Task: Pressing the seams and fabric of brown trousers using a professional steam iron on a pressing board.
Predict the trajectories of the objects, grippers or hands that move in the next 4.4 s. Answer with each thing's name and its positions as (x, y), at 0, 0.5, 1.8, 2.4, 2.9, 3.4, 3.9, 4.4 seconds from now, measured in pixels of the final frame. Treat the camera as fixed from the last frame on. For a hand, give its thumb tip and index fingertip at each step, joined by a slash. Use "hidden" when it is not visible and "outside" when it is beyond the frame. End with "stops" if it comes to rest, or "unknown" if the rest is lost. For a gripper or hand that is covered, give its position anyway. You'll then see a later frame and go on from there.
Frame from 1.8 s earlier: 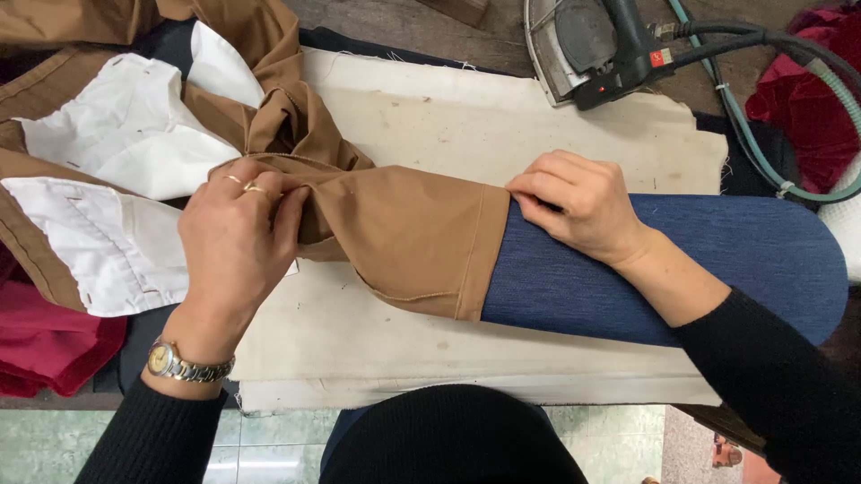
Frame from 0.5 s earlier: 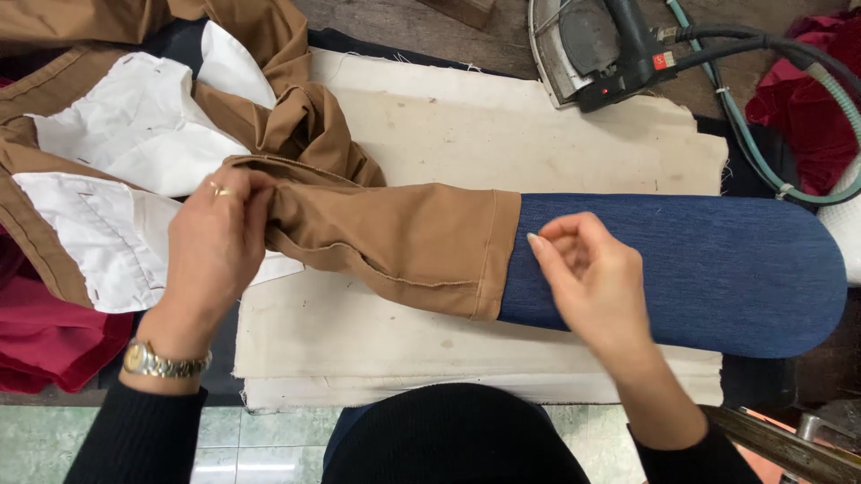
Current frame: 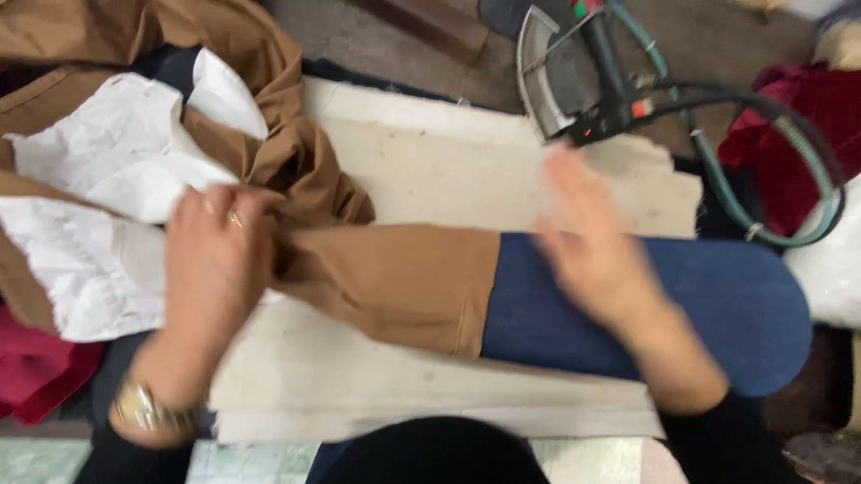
brown trousers with white pockets: (276, 188) (257, 201) (225, 175) (226, 188) (232, 184) (240, 213) stops
steam iron: (585, 78) (583, 71) (431, 387) (408, 328) (429, 300) (587, 114) (584, 77) (631, 212)
left hand: (259, 218)/(275, 193) (514, 329)/(516, 250) (274, 245)/(294, 228) (268, 242)/(288, 226) (248, 249)/(261, 228) (134, 340)/(130, 310) (282, 348)/(279, 316) (292, 316)/(281, 284)
right hand: (541, 229)/(549, 167) (586, 30)/(588, 54) (502, 384)/(516, 408) (504, 282)/(528, 341) (524, 233)/(569, 301) (584, 40)/(623, 96) (567, 14)/(595, 50) (537, 284)/(534, 283)

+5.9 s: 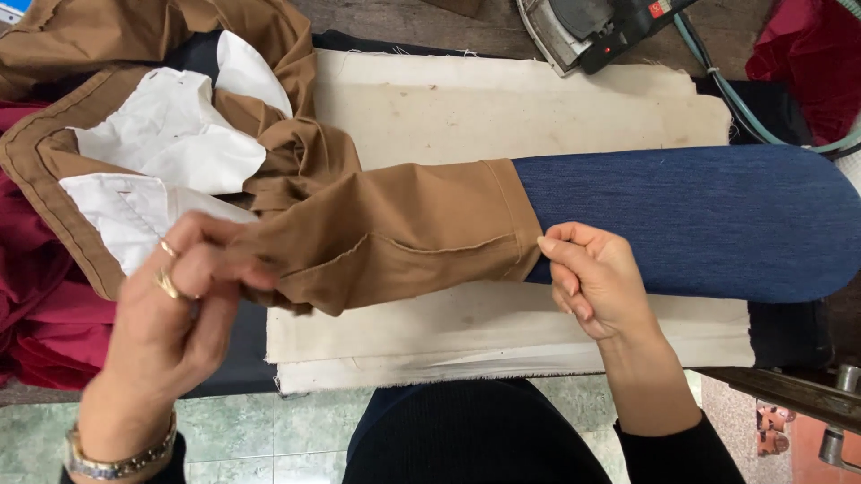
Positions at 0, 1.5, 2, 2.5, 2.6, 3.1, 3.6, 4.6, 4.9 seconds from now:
brown trousers with white pockets: (269, 195) (249, 197) (252, 186) (259, 189) (259, 190) (264, 191) (240, 188) (248, 190) (254, 191)
left hand: (223, 264)/(260, 278) (142, 190)/(133, 192) (354, 180)/(349, 178) (387, 164)/(373, 157) (397, 206)/(374, 189) (455, 234)/(444, 220) (251, 77)/(308, 113) (362, 163)/(371, 138) (492, 212)/(486, 158)
right hand: (542, 241)/(546, 246) (528, 212)/(532, 225) (533, 205)/(530, 205) (530, 192)/(527, 198) (526, 195)/(524, 198) (523, 180)/(527, 176) (522, 176)/(531, 181) (494, 208)/(477, 158) (553, 152)/(549, 100)

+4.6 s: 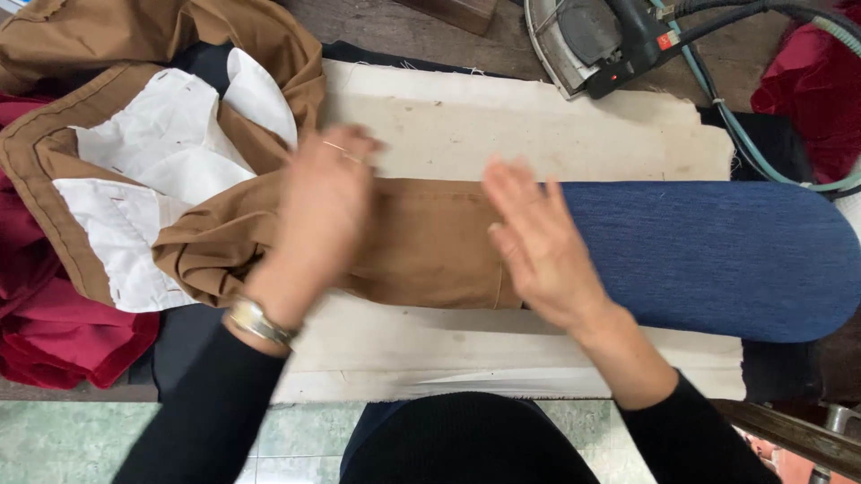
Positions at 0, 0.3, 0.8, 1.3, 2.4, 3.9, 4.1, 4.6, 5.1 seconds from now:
steam iron: (595, 38) (595, 38) (598, 10) (600, 9) (496, 226) (591, 39) (598, 38) (587, 53) (587, 53)
left hand: (365, 175)/(375, 151) (493, 233)/(489, 178) (558, 284)/(542, 182) (561, 280)/(539, 177) (280, 236)/(301, 210) (528, 255)/(526, 203) (502, 260)/(502, 204) (331, 276)/(331, 214) (277, 235)/(277, 224)
right hand: (494, 231)/(480, 179) (557, 176)/(555, 124) outside outside (473, 143)/(533, 170) outside outside/(612, 10) (568, 190)/(562, 196) (519, 244)/(523, 242)

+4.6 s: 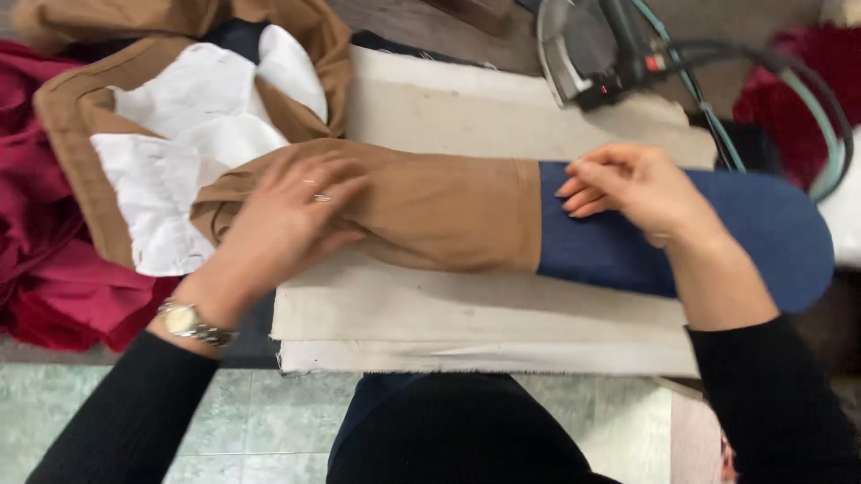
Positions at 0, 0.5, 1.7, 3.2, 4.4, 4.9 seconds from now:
brown trousers with white pockets: (296, 155) (285, 149) (291, 133) (298, 122) (282, 152) (282, 152)
left hand: (361, 238)/(366, 178) (305, 204)/(307, 192) (298, 145)/(285, 139) (337, 160)/(355, 130) (447, 214)/(466, 164) (514, 244)/(491, 149)
right hand: (577, 167)/(570, 175) (532, 215)/(534, 215) (554, 253)/(540, 256) (579, 202)/(565, 183) (589, 102)/(584, 61) outside/(609, 15)

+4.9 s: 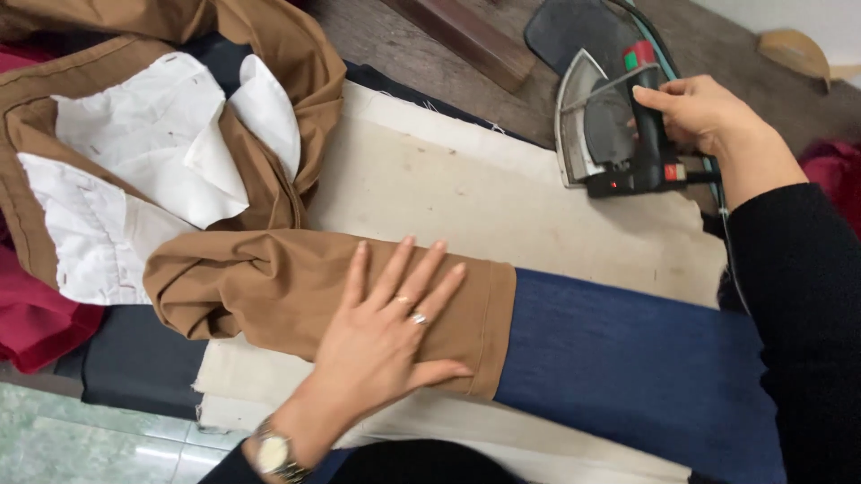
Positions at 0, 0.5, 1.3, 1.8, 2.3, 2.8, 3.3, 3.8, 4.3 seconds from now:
steam iron: (619, 128) (642, 137) (482, 483) (495, 328) (493, 416) (523, 358) (617, 152) (615, 107) (602, 107)
left hand: (471, 373)/(465, 266) (280, 295)/(270, 249) (282, 271)/(278, 222) (275, 271)/(271, 222) (277, 265)/(271, 218) (261, 266)/(251, 220) (271, 303)/(275, 267) (231, 277)/(235, 237) (296, 262)/(300, 222)
right hand: (632, 90)/(640, 108) (661, 51)/(667, 104) (501, 462)/(554, 444) (492, 219)/(539, 254) (486, 378)/(550, 396) (511, 303)/(582, 342) (615, 66)/(645, 129) (625, 39)/(666, 74) (515, 247)/(511, 258)

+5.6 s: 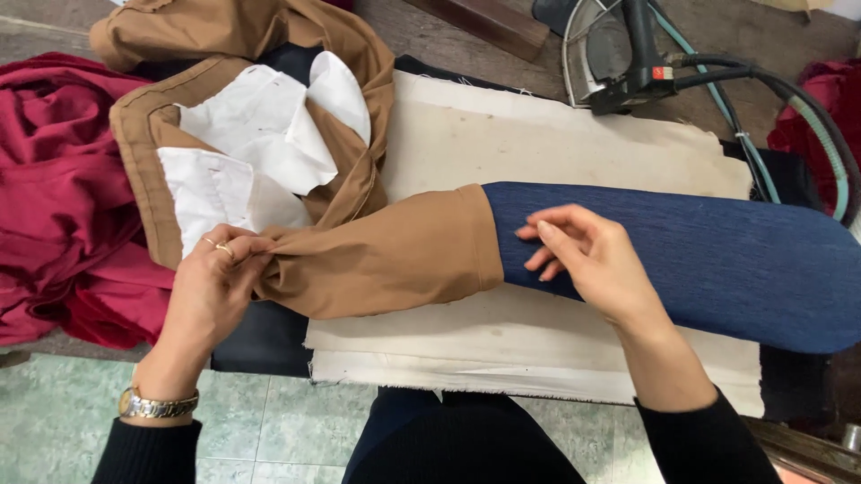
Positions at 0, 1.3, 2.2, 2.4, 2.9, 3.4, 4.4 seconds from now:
brown trousers with white pockets: (316, 215) hidden (220, 126) (235, 134) (271, 170) stops
right hand: (540, 228)/(526, 226) (412, 88)/(408, 91) (424, 67)/(415, 77) outside (488, 99)/(476, 53) (500, 103)/(508, 106) (509, 86)/(525, 89)

